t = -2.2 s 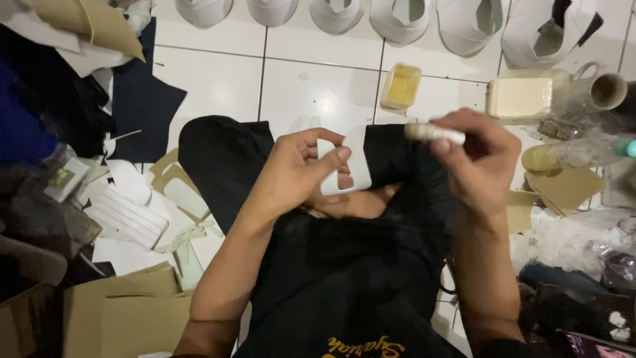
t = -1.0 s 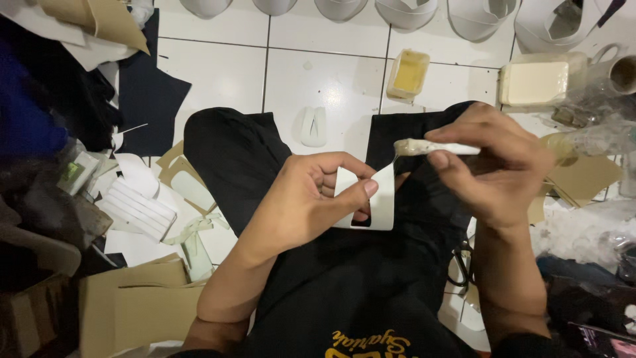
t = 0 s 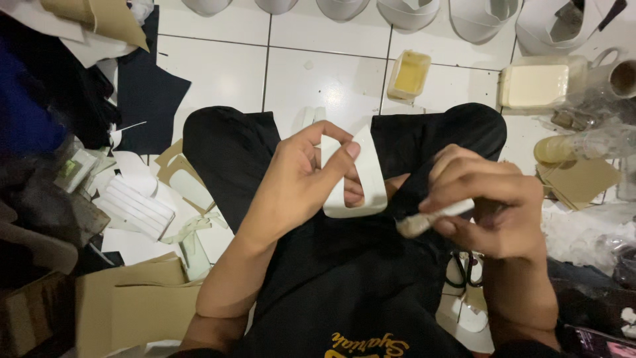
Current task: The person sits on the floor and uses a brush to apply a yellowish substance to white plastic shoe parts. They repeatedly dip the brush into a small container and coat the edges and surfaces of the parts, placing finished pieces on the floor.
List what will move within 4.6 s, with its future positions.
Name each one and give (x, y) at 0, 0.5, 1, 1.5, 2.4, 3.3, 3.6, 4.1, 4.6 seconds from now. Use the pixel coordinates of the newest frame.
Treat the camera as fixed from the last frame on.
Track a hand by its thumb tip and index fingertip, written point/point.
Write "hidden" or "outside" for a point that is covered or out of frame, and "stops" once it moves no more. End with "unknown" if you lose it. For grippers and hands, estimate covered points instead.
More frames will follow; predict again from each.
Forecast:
white-handled glue brush: (435, 216) (385, 217) (411, 159) (418, 148) (408, 162) (447, 168) (409, 170) (410, 161) (417, 158)
white U-shaped shoe part: (355, 175) (350, 163) (357, 195) (355, 173) (345, 169) (356, 169) (356, 165) (357, 163) (352, 152)
left hand: (357, 148)/(353, 150) (361, 159)/(357, 154) (371, 198)/(360, 198) (364, 167)/(366, 169) (351, 155)/(348, 165) (370, 188)/(372, 153) (369, 177)/(373, 173) (368, 171)/(368, 166) (371, 164)/(375, 152)
right hand: (430, 222)/(424, 210) (382, 222)/(377, 217) (403, 164)/(402, 150) (415, 145)/(415, 137) (408, 169)/(413, 159) (460, 170)/(432, 156) (412, 173)/(415, 162) (412, 160)/(410, 150) (415, 164)/(418, 147)

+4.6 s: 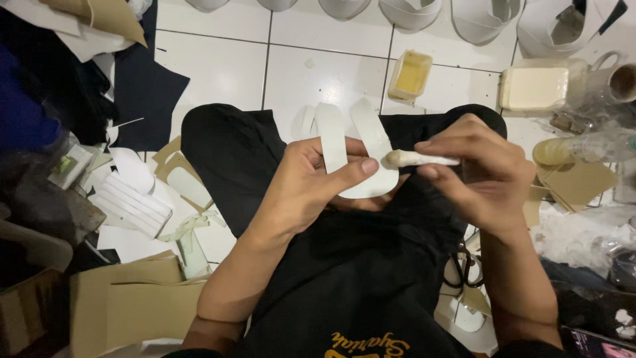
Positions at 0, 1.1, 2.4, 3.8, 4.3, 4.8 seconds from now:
white-handled glue brush: (421, 159) (445, 140) (420, 141) (416, 152) (417, 158) (495, 117)
white U-shaped shoe part: (356, 152) (351, 132) (349, 130) (350, 132) (371, 177) (344, 132)
left hand: (375, 165)/(378, 153) (370, 149)/(366, 121) (371, 149)/(370, 122) (367, 147)/(359, 113) (378, 198)/(373, 175) (356, 146)/(352, 119)
right hand: (420, 165)/(423, 148) (450, 145)/(453, 131) (418, 139)/(416, 132) (417, 158)/(422, 151) (421, 161)/(419, 147) (496, 121)/(514, 99)

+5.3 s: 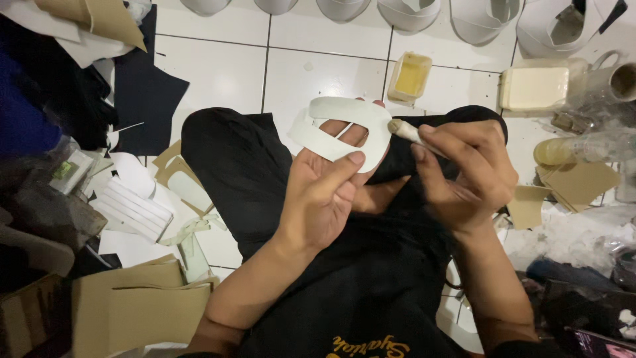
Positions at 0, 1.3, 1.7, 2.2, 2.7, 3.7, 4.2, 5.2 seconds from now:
white-handled glue brush: (417, 137) (419, 151) (409, 177) (380, 164) (383, 141) (424, 147) (417, 72) (423, 98)
white U-shaped shoe part: (345, 133) (354, 135) (348, 127) (353, 107) (362, 109) (365, 121) (360, 142) (358, 143)
left hand: (364, 155)/(363, 109) (361, 163)/(362, 121) (356, 154)/(353, 109) (342, 125)/(369, 95) (375, 148)/(388, 135) (366, 122)/(370, 113) (369, 143)/(370, 138) (379, 145)/(370, 141)
right hand: (421, 138)/(427, 132) (421, 154)/(422, 150) (417, 187)/(418, 184) (386, 170)/(375, 158) (397, 149)/(384, 140) (427, 150)/(416, 145) (412, 72)/(418, 72) (419, 98)/(427, 99)

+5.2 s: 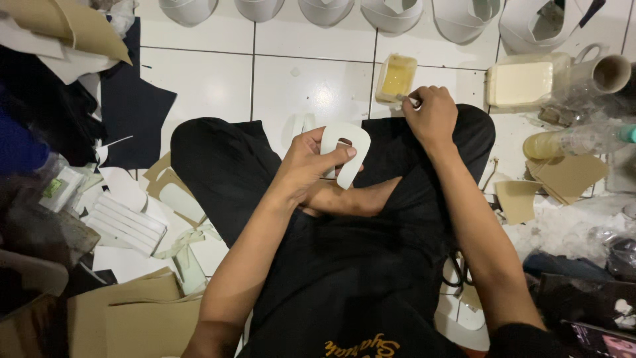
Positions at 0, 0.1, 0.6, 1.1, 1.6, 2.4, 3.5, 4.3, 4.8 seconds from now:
white-handled glue brush: (409, 100) (415, 92) (387, 140) (390, 141) (382, 149) (376, 180) (410, 132) (389, 143) (395, 151)
white U-shaped shoe part: (345, 151) (345, 152) (355, 165) (354, 161) (352, 146) (349, 139) (347, 143) (352, 142) (342, 137)
left hand: (365, 152)/(357, 148) (362, 151)/(352, 148) (365, 159)/(353, 160) (370, 152)/(359, 151) (361, 136)/(352, 137) (356, 140)/(348, 128) (360, 155)/(354, 142) (363, 146)/(358, 136) (355, 140)/(349, 129)
right hand: (406, 101)/(414, 101) (412, 93)/(418, 92) (392, 143)/(384, 135) (395, 142)/(390, 138) (387, 150)/(383, 147) (376, 184)/(369, 178) (410, 132)/(411, 121) (390, 145)/(385, 140) (407, 158)/(397, 151)

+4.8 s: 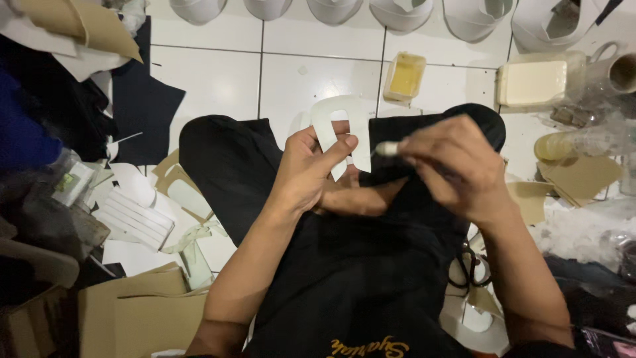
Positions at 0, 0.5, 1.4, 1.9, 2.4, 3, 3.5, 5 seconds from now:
white-handled glue brush: (399, 149) (397, 144) (435, 150) (430, 146) (422, 142) (451, 57) (403, 88) (419, 111)
white U-shaped shoe part: (342, 134) (348, 134) (277, 91) (245, 65) (252, 64) stops
small clear tub of yellow glue: (404, 77) (404, 77) (404, 77) (404, 77) (404, 77) (404, 77) (383, 103) (358, 129)
left hand: (359, 138)/(354, 127) (364, 141)/(359, 130) (290, 92)/(284, 83) (249, 70)/(242, 62) (250, 65)/(238, 53) (307, 85)/(303, 75) (344, 80)/(350, 86) (333, 97)/(338, 92)
right hand: (411, 157)/(402, 149) (408, 152)/(394, 144) (441, 149)/(440, 145) (430, 148)/(431, 141) (421, 145)/(421, 139) (457, 62)/(447, 58) (409, 90)/(401, 89) (429, 114)/(414, 117)

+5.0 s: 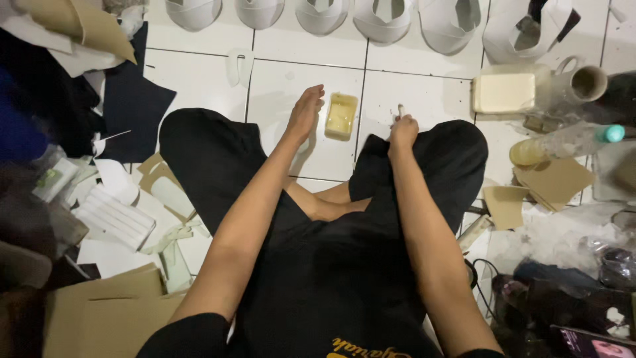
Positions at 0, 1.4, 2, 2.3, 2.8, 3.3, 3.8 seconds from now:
white-handled glue brush: (400, 112) (344, 124) (343, 149) (346, 148) (352, 142) (381, 110) (387, 142)
white U-shaped shoe part: (294, 124) (294, 124) (290, 122) (272, 121) (255, 111) (284, 126) (307, 160)
left hand: (315, 89)/(322, 87) (290, 128)/(285, 127) (291, 127)/(282, 125) (268, 103)/(265, 108) (254, 104)/(261, 109) (304, 123)/(300, 120) (330, 160)/(329, 143)
right hand: (410, 115)/(396, 119) (342, 125)/(346, 122) (342, 149)/(355, 150) (347, 149)/(356, 155) (357, 139)/(362, 149) (395, 109)/(394, 112) (386, 145)/(392, 134)

